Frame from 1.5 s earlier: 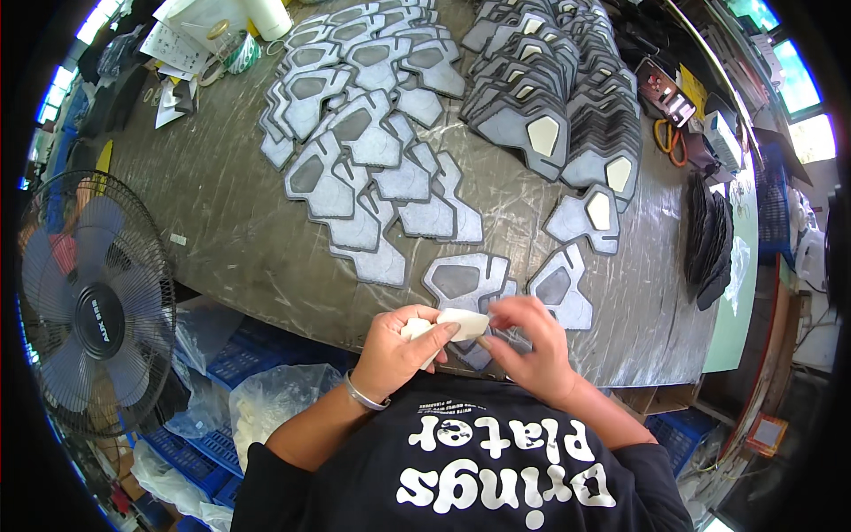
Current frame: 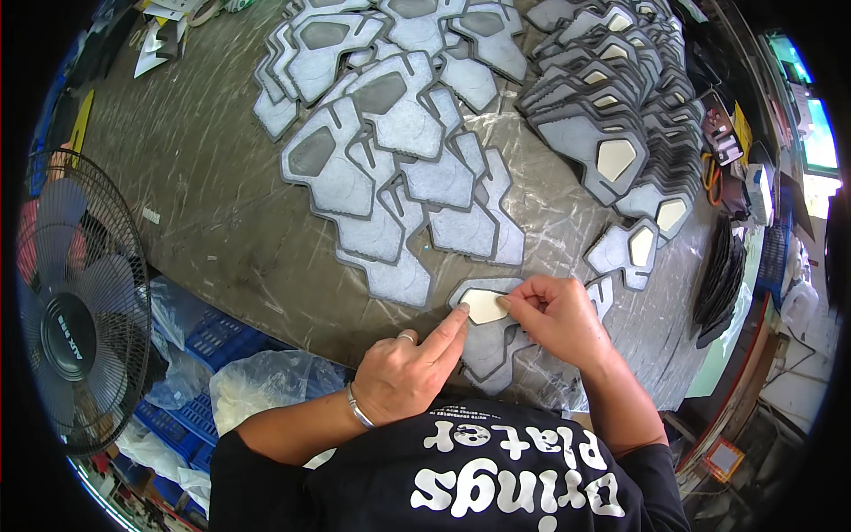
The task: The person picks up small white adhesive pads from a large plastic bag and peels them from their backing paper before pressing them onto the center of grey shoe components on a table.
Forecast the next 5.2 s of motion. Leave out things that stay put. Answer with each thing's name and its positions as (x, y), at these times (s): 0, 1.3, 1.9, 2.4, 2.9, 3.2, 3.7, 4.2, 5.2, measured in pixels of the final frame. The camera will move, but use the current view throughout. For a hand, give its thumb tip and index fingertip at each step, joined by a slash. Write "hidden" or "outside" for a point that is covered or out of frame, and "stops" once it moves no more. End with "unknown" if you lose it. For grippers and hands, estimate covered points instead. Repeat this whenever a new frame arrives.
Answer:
grey shoe component: (485, 317) (510, 346) (504, 389) (626, 275) (608, 246) (649, 215) (652, 223) stops
white adhesive pad: (483, 306) hidden hidden (649, 272) (626, 246) (665, 223) stops
grey shoe component: (600, 294) (600, 294) (600, 294) (600, 294) (600, 294) (600, 294) (585, 321) (590, 318) (617, 318)
grey shoe component: (500, 367) (500, 367) (500, 367) (500, 367) (500, 367) (500, 367) (504, 331) (522, 312) (540, 315)
handful of white adhesive pads: hidden hidden (454, 322) (435, 317) (435, 309) (456, 291) (443, 296) (472, 275) (499, 340)
left hand: (441, 349)/(453, 329) (479, 326)/(485, 311) (484, 317)/(476, 312) (478, 307)/(468, 303) (464, 311)/(455, 305) (482, 303)/(477, 294) (469, 303)/(457, 299) (492, 283)/(486, 272) (529, 311)/(531, 301)
right hand: (506, 302)/(515, 307) (531, 353)/(542, 354) (534, 397)/(540, 395) (646, 283)/(647, 265) (624, 259)/(636, 243) (665, 236)/(685, 212) (573, 345)/(604, 315) (566, 339)/(605, 315) (561, 328)/(560, 303)

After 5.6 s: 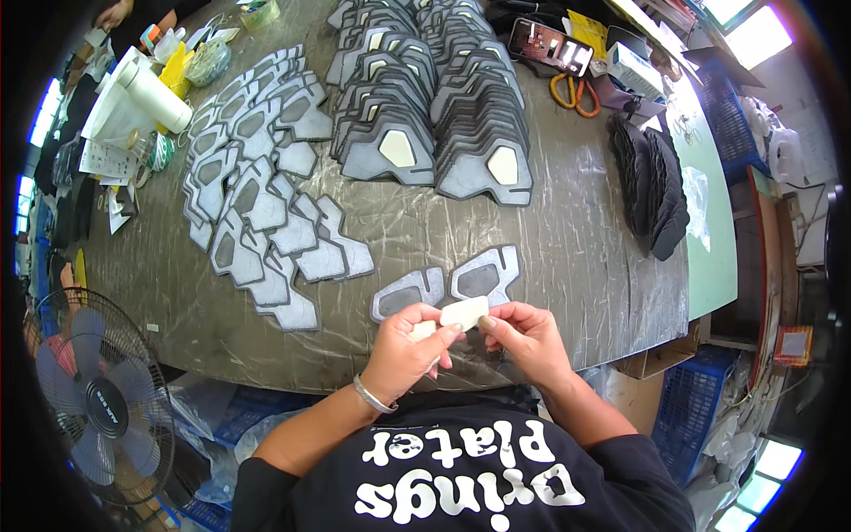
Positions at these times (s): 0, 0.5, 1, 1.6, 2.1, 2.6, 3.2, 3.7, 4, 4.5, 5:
grey shoe component: (487, 277) (489, 292) (486, 291) (486, 292) (488, 290) (493, 219) (489, 184) stops
white adhesive pad: (464, 314) (484, 287) (477, 284) (477, 284) (478, 281) (511, 214) (507, 175) stops
grey shoe component: (408, 295) (408, 295) (408, 295) (408, 295) (408, 295) (408, 295) (408, 295) (408, 295) (408, 295) (408, 295) (413, 316)
white adhesive pad: hidden hidden hidden hidden hidden hidden hidden (414, 312) (422, 301) (417, 330) (408, 307)
handful of white adhesive pads: (422, 330) hidden hidden hidden hidden (396, 339) (383, 338) (400, 319) (395, 319) (368, 347) hidden
left hand: (453, 326)/(451, 323) (454, 339)/(463, 315) (447, 342)/(460, 315) (446, 341)/(457, 319) (447, 338)/(459, 316) (424, 335)/(427, 323) (389, 336)/(389, 302) (398, 316)/(412, 281) (391, 319)/(401, 289) (398, 338)/(400, 335) (393, 357)/(398, 332)
right hand: (484, 324)/(479, 319) (500, 280)/(507, 290) (492, 282)/(504, 290) (489, 286)/(504, 293) (490, 283)/(496, 252) (512, 220)/(526, 212) (414, 359)/(414, 321) (426, 337)/(423, 290) (439, 318)/(432, 298) (434, 326)/(438, 327) (427, 300)/(440, 307)

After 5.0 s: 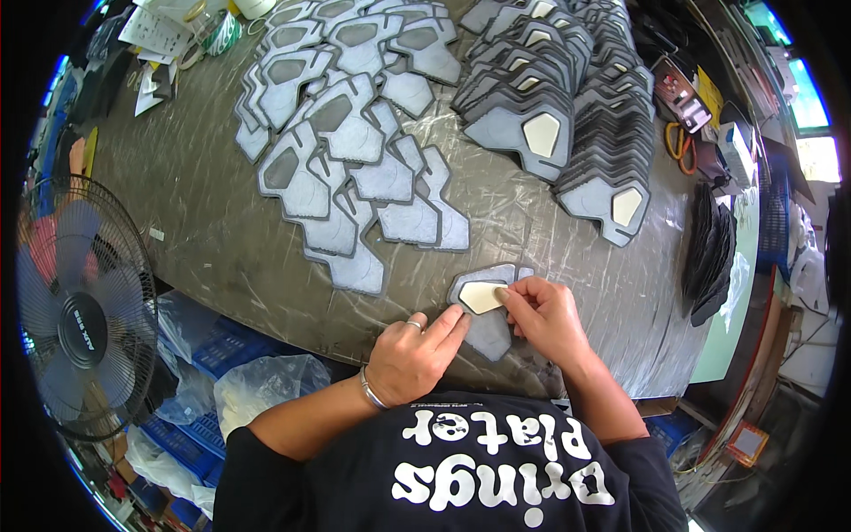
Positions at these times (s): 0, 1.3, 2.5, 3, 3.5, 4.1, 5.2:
grey shoe component: (488, 309) (487, 307) (486, 311) (516, 206) (516, 151) stops
white adhesive pad: (483, 297) (483, 297) (484, 297) (534, 209) (538, 149) stops
handful of white adhesive pads: hidden hidden hidden (399, 326) (398, 318) (288, 293) (398, 307)
bunch of grey shoe components: (376, 207) (376, 207) (376, 207) (376, 207) (376, 207) (366, 212) (389, 263)
left hand: (447, 342)/(460, 317) (447, 336)/(461, 322) (445, 337)/(461, 320) (433, 322)/(432, 304) (408, 320)/(417, 287) (301, 279)/(298, 259) (396, 309)/(408, 266)
right hand: (500, 293)/(505, 303) (500, 295)/(508, 304) (496, 306)/(502, 260) (535, 232)/(543, 219) (476, 247)/(489, 208) (421, 244)/(429, 240) (409, 334)/(409, 296)

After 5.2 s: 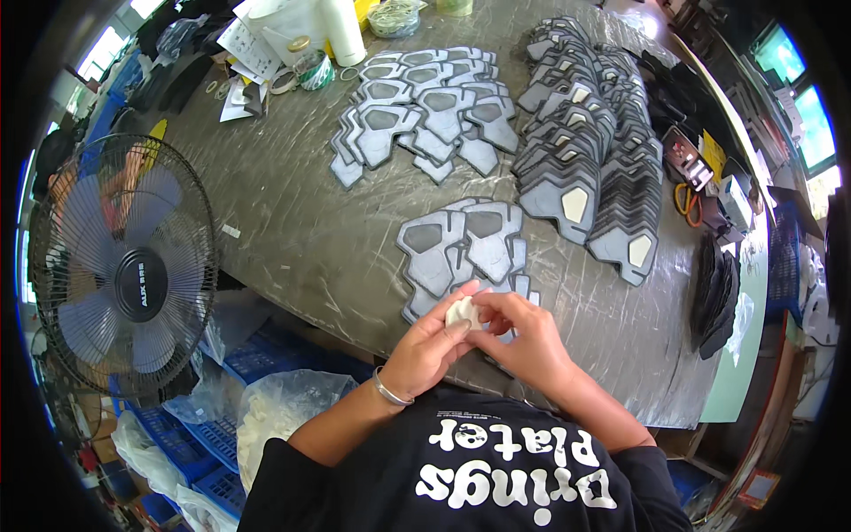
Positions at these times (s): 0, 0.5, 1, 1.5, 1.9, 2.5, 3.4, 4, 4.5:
grey shoe component: (429, 250) (429, 250) (429, 250) (429, 250) (427, 253) (428, 253) (421, 249) (421, 296) (569, 216)
white adhesive pad: hidden (467, 288) (481, 293) (430, 241) (426, 240) (426, 240) hidden hidden (585, 220)
white adhesive pad: hidden hidden hidden hidden hidden hidden (370, 247) (385, 242) (396, 239)
handful of white adhesive pads: (463, 315) (431, 302) (454, 316) (409, 285) (411, 286) hidden hidden hidden hidden
left hand: (462, 315)/(471, 286) (453, 308)/(461, 289) (446, 310)/(472, 291) (403, 285)/(412, 258) (405, 286)/(414, 259) (404, 289)/(425, 257) (388, 239)/(395, 224) (432, 279)/(426, 274) (409, 253)/(406, 245)
right hand: (470, 337)/(474, 305) (484, 292)/(481, 285) (496, 296)/(499, 307) (449, 241)/(462, 250) (448, 243)/(461, 253) (445, 242)/(461, 252) (444, 265)/(445, 251) (448, 317)/(445, 305) (581, 235)/(587, 232)

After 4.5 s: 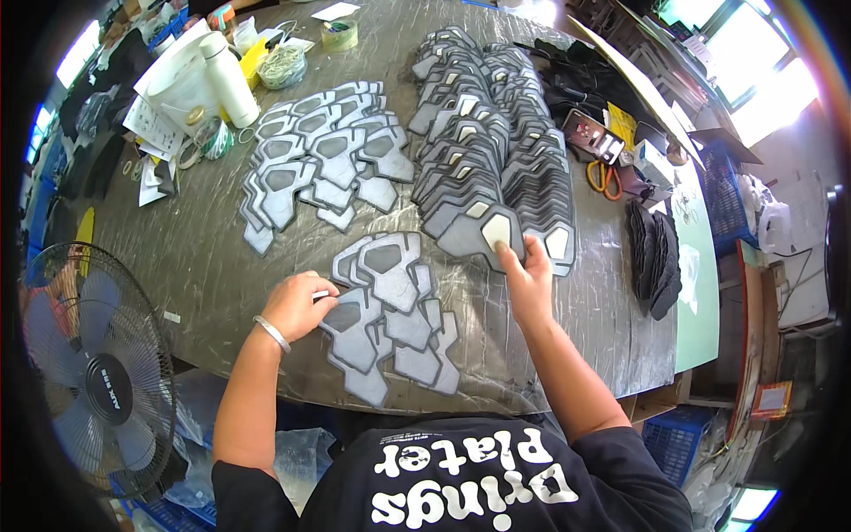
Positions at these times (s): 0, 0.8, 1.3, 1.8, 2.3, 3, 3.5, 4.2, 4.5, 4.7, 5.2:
white adhesive pad: (497, 231) (479, 220) stops
grey shoe component: (391, 270) (371, 268) (402, 239) (468, 322) (467, 313) (467, 327) (473, 338) (472, 321) stops
white adhesive pad: (320, 294) (312, 313) hidden hidden hidden hidden (417, 333) (464, 342) (467, 360) (469, 372) (478, 356)
bunch of grey shoe components: (390, 326) (369, 333) (377, 323) (375, 324) (358, 307) stops
left hand: (336, 305)/(332, 297) (330, 314)/(326, 302) (367, 329)/(369, 315) (361, 330)/(361, 315) (406, 411)/(400, 378) (414, 370)/(411, 350) (395, 299)/(435, 293) (462, 353)/(459, 301) (459, 365)/(462, 302) (464, 379)/(472, 327) (453, 367)/(467, 351)
right hand: (497, 246)/(502, 240) (392, 313)/(399, 303) (419, 217)/(423, 224) (473, 365)/(479, 359) (474, 364)/(474, 344) (474, 375)/(473, 370) (478, 341)/(477, 325) (469, 352)/(466, 329) (476, 356)/(475, 341) (486, 371)/(483, 356) (492, 348)/(489, 357)

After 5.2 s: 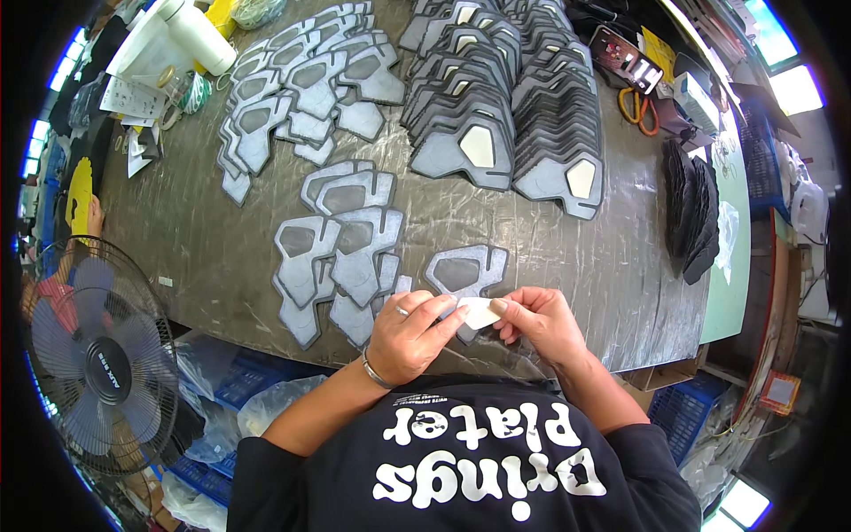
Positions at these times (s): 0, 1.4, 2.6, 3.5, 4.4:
grey shoe component: (465, 277) (458, 282) (463, 158) (473, 169) (473, 169)
white adhesive pad: (477, 313) (459, 275) (485, 157) stops
left hand: (448, 324)/(463, 307) (455, 331)/(452, 303) (428, 322)/(425, 299) (327, 288)/(268, 274) (333, 292)/(280, 273)
right hand: (495, 302)/(492, 311) (480, 275)/(488, 284) (495, 168)/(513, 159) (423, 271)/(436, 208) (409, 275)/(425, 209)

